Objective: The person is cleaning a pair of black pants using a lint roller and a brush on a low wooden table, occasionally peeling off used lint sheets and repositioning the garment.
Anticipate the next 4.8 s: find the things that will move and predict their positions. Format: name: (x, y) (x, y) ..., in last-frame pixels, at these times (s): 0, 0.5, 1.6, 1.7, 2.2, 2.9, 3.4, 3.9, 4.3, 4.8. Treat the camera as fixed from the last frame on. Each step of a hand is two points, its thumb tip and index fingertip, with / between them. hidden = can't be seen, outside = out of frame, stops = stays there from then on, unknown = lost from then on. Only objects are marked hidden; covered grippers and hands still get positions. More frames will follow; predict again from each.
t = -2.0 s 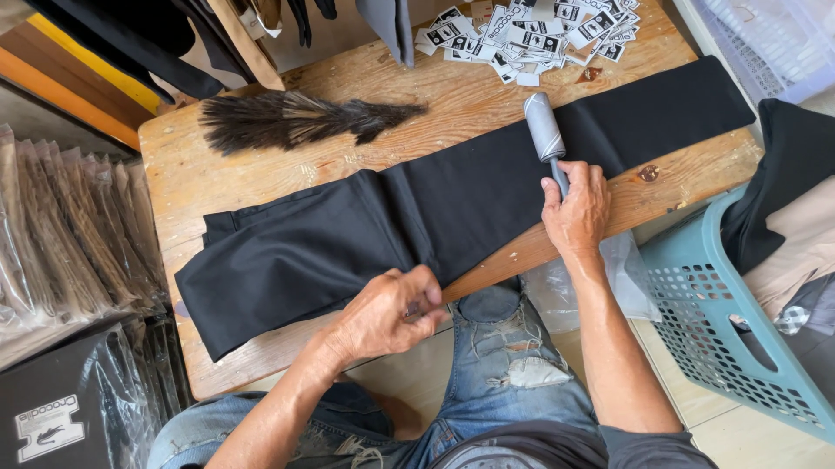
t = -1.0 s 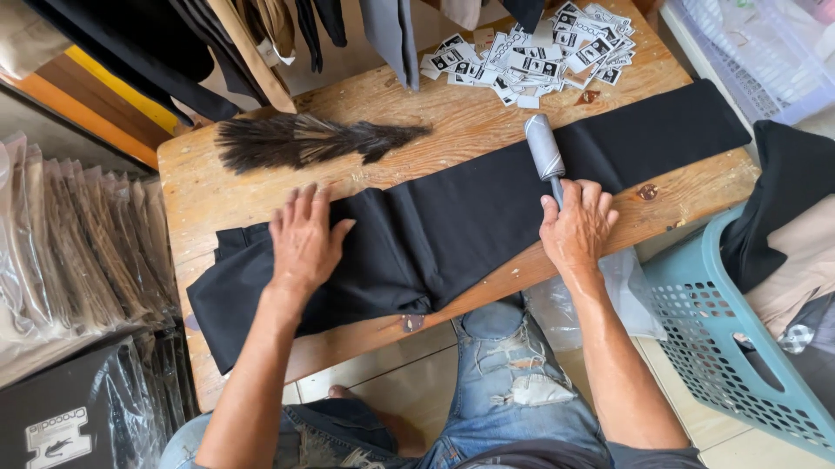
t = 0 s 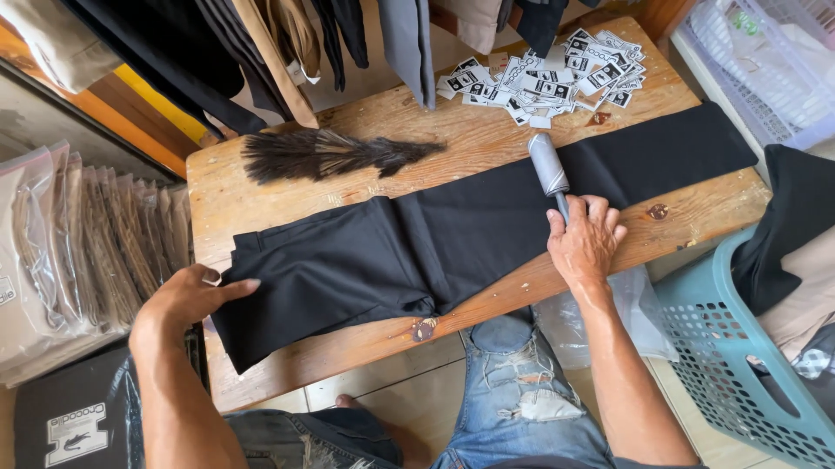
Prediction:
gray lint roller: (551, 175) (553, 177) (551, 176) (552, 177) (550, 175) (438, 226) (428, 219) (526, 193) (559, 206) (541, 226)
left hand: (251, 291)/(214, 285) (231, 259)/(216, 262) (391, 218)/(365, 215) (387, 216)/(364, 215) (445, 292)/(443, 274) (411, 299)/(379, 251) stops
right hand: (552, 214)/(565, 204) (552, 216)/(568, 205) (548, 215)/(565, 206) (548, 215)/(566, 206) (548, 214)/(567, 204) (453, 263)/(449, 244) (446, 254)/(441, 238) (538, 232)/(535, 212) (566, 244)/(568, 228) (553, 273)/(550, 251)

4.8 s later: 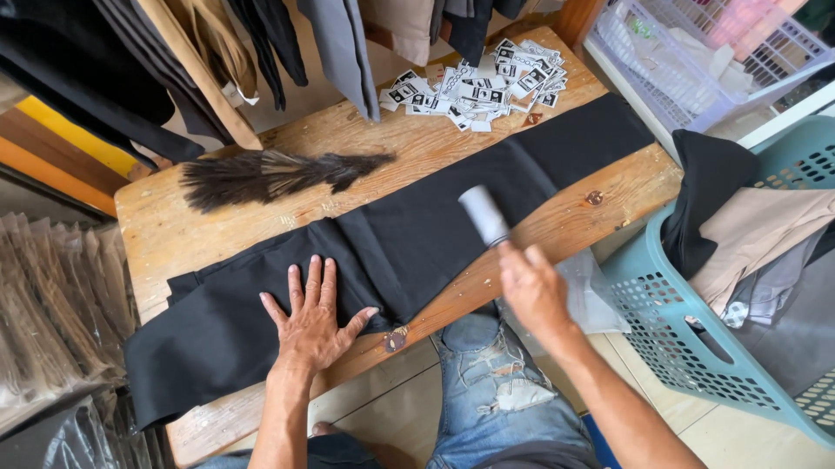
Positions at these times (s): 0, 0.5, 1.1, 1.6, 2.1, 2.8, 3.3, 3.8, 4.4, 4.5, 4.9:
gray lint roller: (489, 224) (453, 254) (399, 273) (395, 234) (526, 161) (418, 207) (393, 281) (408, 297) (399, 204) (415, 198) (578, 139)
left hand: (370, 309)/(330, 265) (366, 313)/(325, 264) (368, 313)/(308, 260) (366, 316)/(313, 261) (367, 315)/(307, 263) (362, 319)/(307, 263) (369, 318)/(305, 261) (368, 319)/(304, 260) (363, 307)/(306, 255) (349, 290)/(298, 246) (347, 287)/(296, 244)
right hand: (506, 268)/(500, 247) (483, 287)/(474, 269) (432, 298)/(426, 283) (420, 269)/(415, 255) (528, 192)/(532, 182) (432, 245)/(428, 232) (418, 317)/(409, 303) (441, 333)/(431, 316) (423, 239)/(417, 222) (436, 228)/(430, 213) (574, 173)/(574, 163)

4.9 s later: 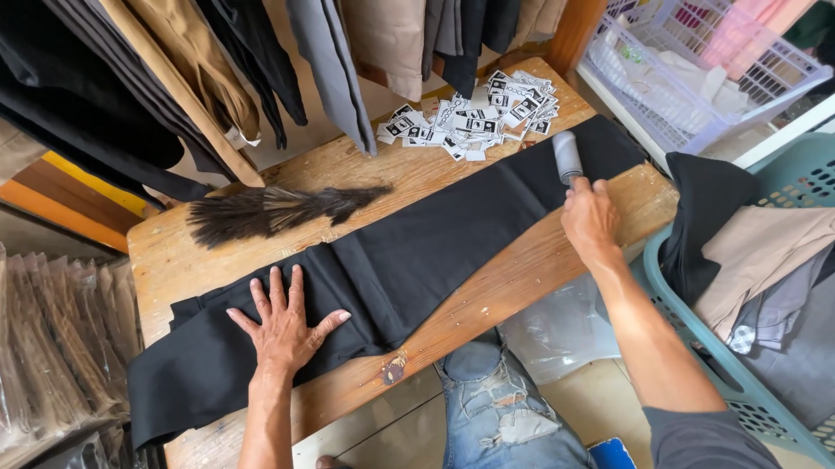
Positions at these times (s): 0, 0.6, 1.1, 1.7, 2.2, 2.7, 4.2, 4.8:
black pants: (385, 274) (388, 275) (385, 280) (368, 296) (364, 297) (373, 295) stops
gray lint roller: (569, 163) (437, 216) (436, 214) (390, 250) (396, 241) stops
left hand: (347, 312)/(298, 271) (329, 269)/(294, 247) (317, 340)/(303, 350) (338, 458)/(316, 414) (318, 397)/(291, 420) (297, 327)/(289, 317) (424, 389)/(416, 372) (368, 352)/(349, 326)
right hand: (567, 196)/(567, 186) (458, 246)/(453, 232) (457, 245)/(452, 230) (419, 277)/(409, 260) (422, 271)/(416, 255) (419, 271)/(413, 253) stops

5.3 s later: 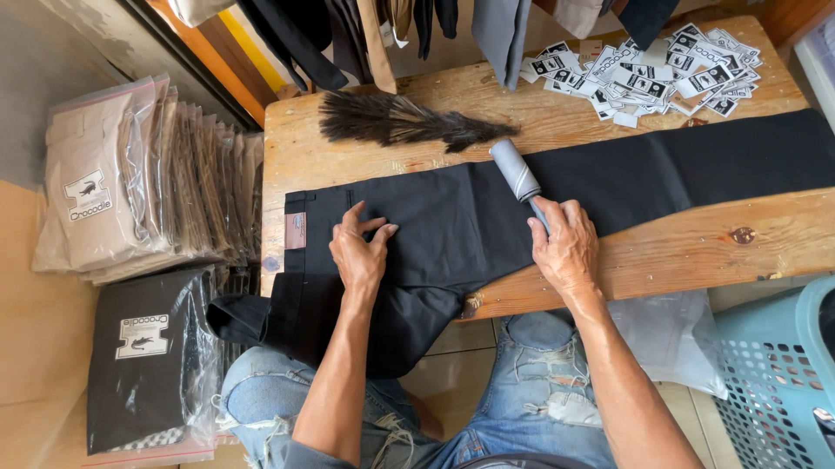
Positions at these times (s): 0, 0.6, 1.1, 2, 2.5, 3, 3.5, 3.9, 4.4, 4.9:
black pants: (476, 228) (473, 228) (474, 227) (477, 225) (477, 225) (477, 225) (469, 215) (477, 217) (471, 214) (467, 214)
gray lint roller: (521, 179) (520, 177) (522, 177) (522, 177) (521, 177) (516, 179) (399, 258) (376, 268) (343, 203) (270, 270)
left hand: (393, 230)/(364, 206) (417, 235)/(411, 230) (386, 233)/(375, 206) (342, 214)/(329, 198) (480, 327)/(491, 308) (498, 343)/(489, 309) (407, 341)/(357, 295) (412, 349)/(364, 294) (409, 350)/(365, 294) (402, 341)/(369, 294)
right hand: (528, 220)/(532, 201) (530, 218)/(534, 200) (530, 219)/(535, 200) (530, 219)/(536, 200) (529, 219)/(535, 200) (527, 219)/(530, 199) (444, 267)/(426, 262) (422, 271)/(403, 269) (377, 220)/(364, 212) (317, 265)/(298, 265)

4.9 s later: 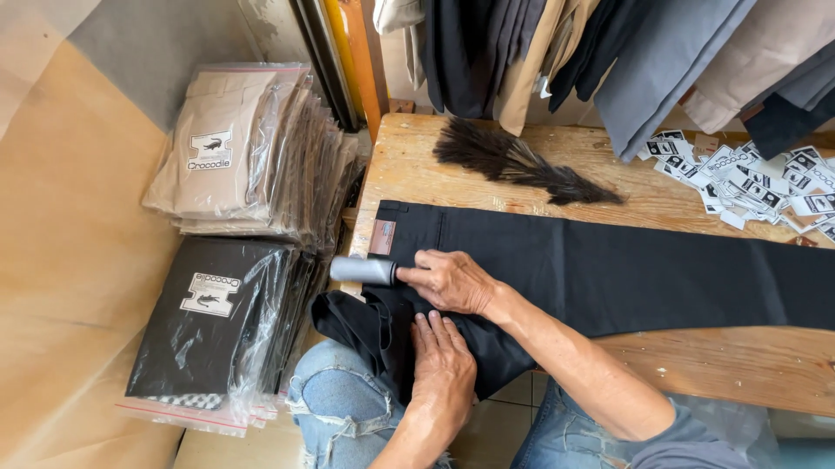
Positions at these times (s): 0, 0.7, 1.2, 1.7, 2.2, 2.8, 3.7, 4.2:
black pants: (555, 274) (562, 278) (562, 281) (559, 289) (555, 289) (554, 290) stops
gray lint roller: (373, 271) (443, 252) (468, 310) (527, 286) (555, 262) (551, 291) (657, 313) (631, 272)
left hand: (462, 379)/(446, 322) (467, 388)/(444, 321) (471, 393)/(450, 321) (474, 397)/(450, 331) (495, 322)/(465, 273) (508, 341)/(454, 271) (501, 356)/(454, 267) (500, 356)/(453, 266)
right hand: (416, 280)/(401, 274) (476, 277)/(465, 266) (508, 329)/(496, 318) (560, 315)/(549, 301) (572, 299)/(567, 284) (576, 329)/(564, 309) (653, 357)/(656, 340) (626, 309)/(629, 296)

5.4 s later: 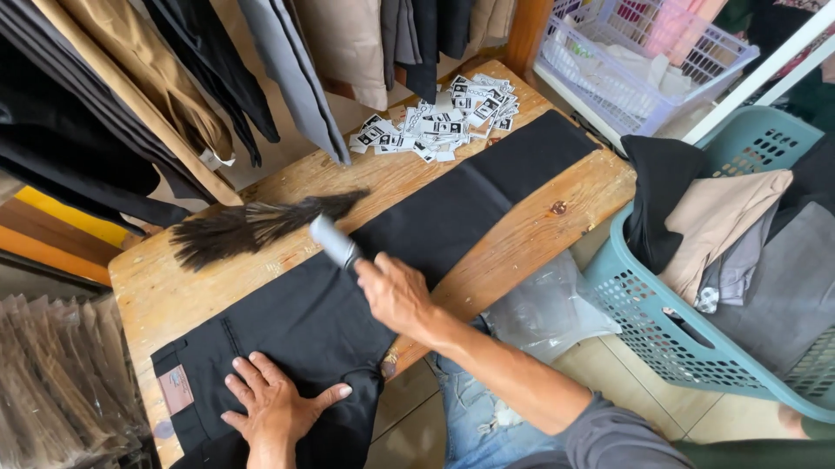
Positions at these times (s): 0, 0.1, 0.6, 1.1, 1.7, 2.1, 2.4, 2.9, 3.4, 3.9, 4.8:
gray lint roller: (341, 250) (316, 324) (409, 186) (344, 186) (391, 139) stops
brown feather duster brush: (264, 227) (264, 227) (264, 227) (264, 227) (264, 227) (264, 227) (264, 227) (264, 227) (270, 229) (299, 248) (555, 190)
right hand: (364, 278)/(363, 269) (354, 340)/(350, 336) (435, 212)/(433, 194) (376, 186)/(372, 183) (389, 117)/(391, 85) (381, 105)/(380, 63) (380, 107)/(383, 52) (372, 114)/(372, 84) (332, 196)/(329, 187) (370, 256)/(371, 252) (559, 247)/(575, 213)

